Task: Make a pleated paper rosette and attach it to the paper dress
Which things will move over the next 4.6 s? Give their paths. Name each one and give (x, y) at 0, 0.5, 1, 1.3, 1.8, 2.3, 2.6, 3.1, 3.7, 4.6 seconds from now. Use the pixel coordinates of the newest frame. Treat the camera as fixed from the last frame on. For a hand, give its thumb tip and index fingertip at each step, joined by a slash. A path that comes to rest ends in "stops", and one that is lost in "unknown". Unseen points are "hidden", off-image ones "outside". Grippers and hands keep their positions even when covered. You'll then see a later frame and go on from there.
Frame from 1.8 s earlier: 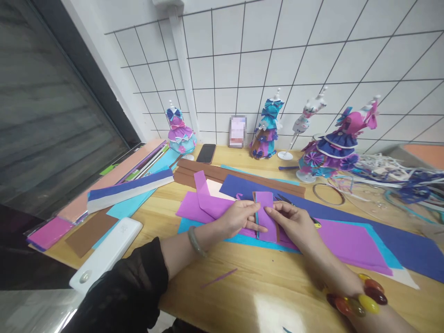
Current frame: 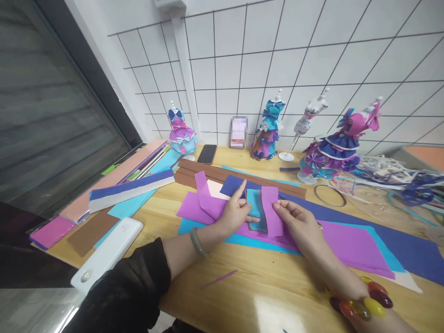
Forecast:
small purple paper rectangle: (272, 211) (267, 214) (257, 206) (256, 206) (249, 196) (250, 197) (251, 199) (253, 199) (253, 199) (262, 198)
stack of teal and brown paper rectangles: (256, 210) (258, 220) (257, 220) (258, 220) (258, 212) (258, 215) (259, 217) (260, 217) (259, 217) (260, 211)
black and yellow snips: (302, 209) (302, 209) (302, 209) (302, 209) (291, 205) (289, 209) (286, 210) (286, 209) (286, 210) (296, 210)
left hand: (256, 205)/(245, 182) (265, 209)/(267, 216) (260, 204)/(260, 204) (263, 208)/(261, 208) (252, 196)/(250, 198) (252, 198)/(252, 199) (255, 199)/(253, 201) (246, 195)/(245, 201) (255, 199)/(248, 205) (261, 205)/(264, 207)
right hand: (273, 204)/(271, 207) (270, 208)/(266, 208) (267, 213)/(266, 201) (272, 210)/(270, 198) (300, 212)/(292, 207) (277, 204)/(274, 204) (270, 209)/(273, 218) (273, 208)/(274, 216) (274, 207)/(272, 210) (276, 206)/(277, 207)

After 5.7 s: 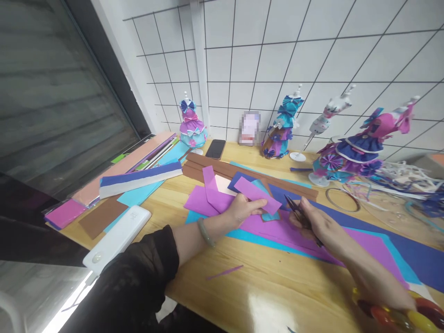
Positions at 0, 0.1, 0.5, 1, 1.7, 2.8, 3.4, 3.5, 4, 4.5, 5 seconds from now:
stack of teal and brown paper rectangles: (266, 209) (266, 209) (266, 212) (265, 193) stops
black and yellow snips: (302, 218) (301, 220) (297, 221) (294, 220) (290, 218) (288, 217) stops
left hand: (267, 202)/(264, 203) (267, 202)/(265, 203) (270, 202)/(267, 201) (273, 206)/(269, 202) (273, 206)/(270, 203) (273, 205)/(270, 201) (272, 205)/(268, 204) (273, 205)/(269, 203) (274, 207)/(269, 210) stops
right hand: (297, 202)/(297, 222) (294, 206)/(300, 224) (290, 209)/(297, 226) (286, 209)/(294, 226) (285, 210)/(293, 226) (284, 210)/(290, 225) stops

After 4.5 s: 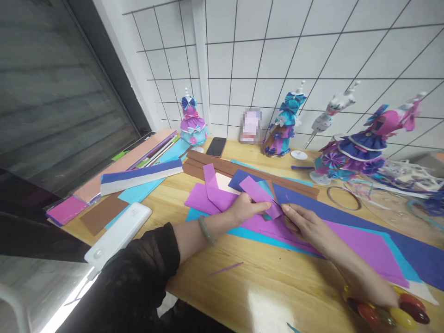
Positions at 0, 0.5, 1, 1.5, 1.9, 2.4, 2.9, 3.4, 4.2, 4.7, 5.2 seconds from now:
small purple paper rectangle: (261, 197) (260, 197) (261, 198) (261, 199) (262, 199) (263, 200) (264, 203) (265, 205) (267, 206) (270, 210) (270, 212)
black and yellow snips: (289, 216) (287, 216) (286, 216) (287, 216) (286, 216) (286, 216) (283, 214) (281, 212) (281, 211) stops
right hand: (283, 207)/(291, 224) (282, 207)/(288, 224) (281, 207)/(288, 223) (282, 207)/(289, 223) (281, 207)/(286, 222) (282, 208)/(286, 222) (280, 209)/(282, 222) (278, 208)/(277, 219) stops

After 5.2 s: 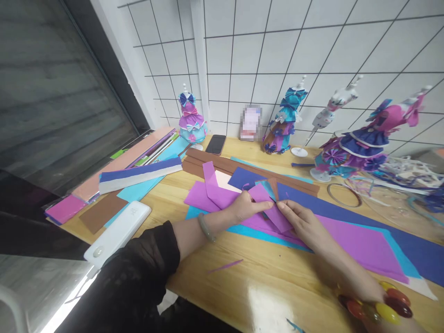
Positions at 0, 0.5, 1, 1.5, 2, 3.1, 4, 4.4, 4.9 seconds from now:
small purple paper rectangle: (271, 209) (273, 212) (273, 213) (274, 214) (275, 216) (277, 222) (278, 222) (275, 215) (275, 211)
black and yellow snips: (279, 206) (278, 205) (278, 206) (278, 205) (277, 204) (276, 204) (276, 203) (308, 199) (325, 208)
left hand: (276, 205)/(269, 206) (274, 204)/(268, 201) (274, 204)/(268, 199) (274, 202)/(270, 206) (274, 205)/(268, 210) (276, 205)/(264, 211) (276, 207)/(269, 212) (277, 202)/(271, 206) (271, 196)/(270, 200)
right hand: (279, 205)/(278, 216) (278, 205)/(277, 216) (278, 205)/(278, 216) (279, 205)/(275, 214) (278, 205)/(274, 213) (276, 204)/(271, 211) (277, 203)/(277, 214) (297, 197)/(300, 201) (292, 202)/(288, 197)

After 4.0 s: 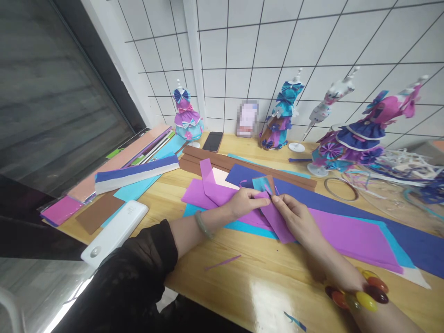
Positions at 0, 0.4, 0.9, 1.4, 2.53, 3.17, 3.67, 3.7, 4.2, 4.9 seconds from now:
small purple paper rectangle: (275, 217) (272, 211) (272, 207) (278, 208) (269, 212) (276, 199) (280, 209) (280, 209) (277, 206) (283, 195)
stack of teal and brown paper rectangles: (264, 188) (263, 189) (260, 189) (262, 191) (263, 188) (260, 199) (270, 215) (270, 215) (269, 215) (273, 208)
black and yellow snips: (273, 199) (305, 194) (321, 202) stops
left hand: (273, 202)/(266, 208) (274, 197)/(268, 201) (268, 192)/(267, 196) (269, 191)/(270, 195) (260, 182)/(255, 174) (269, 192)/(268, 194) (282, 209)/(280, 203) (283, 209)/(281, 202) (282, 206)/(279, 211) (283, 210)/(261, 214)
right hand: (274, 198)/(274, 210) (294, 192)/(297, 196) (289, 197)/(285, 192) (275, 203)/(274, 197) (268, 210)/(267, 210) (278, 203)/(277, 206) (278, 205)/(274, 204) (278, 205)/(274, 204) (281, 205)/(274, 201) (284, 196)/(283, 194)

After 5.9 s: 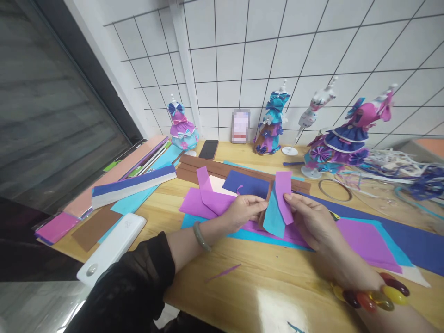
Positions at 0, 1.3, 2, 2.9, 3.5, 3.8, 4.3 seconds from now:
small purple paper rectangle: (284, 197) (274, 205) (276, 208) (282, 200) (271, 205) stops
stack of teal and brown paper rectangles: (273, 213) (272, 217) (272, 219) (266, 205) (263, 209) stops
left hand: (269, 203)/(271, 209) (275, 215)/(275, 208) (277, 218)/(273, 217) (271, 207)/(271, 203) stops
right hand: (285, 197)/(284, 197) (276, 204)/(275, 204) (276, 203)/(276, 204) (282, 200)/(281, 202) (274, 205)/(274, 202) (273, 207)/(270, 200) (274, 208)/(269, 199)

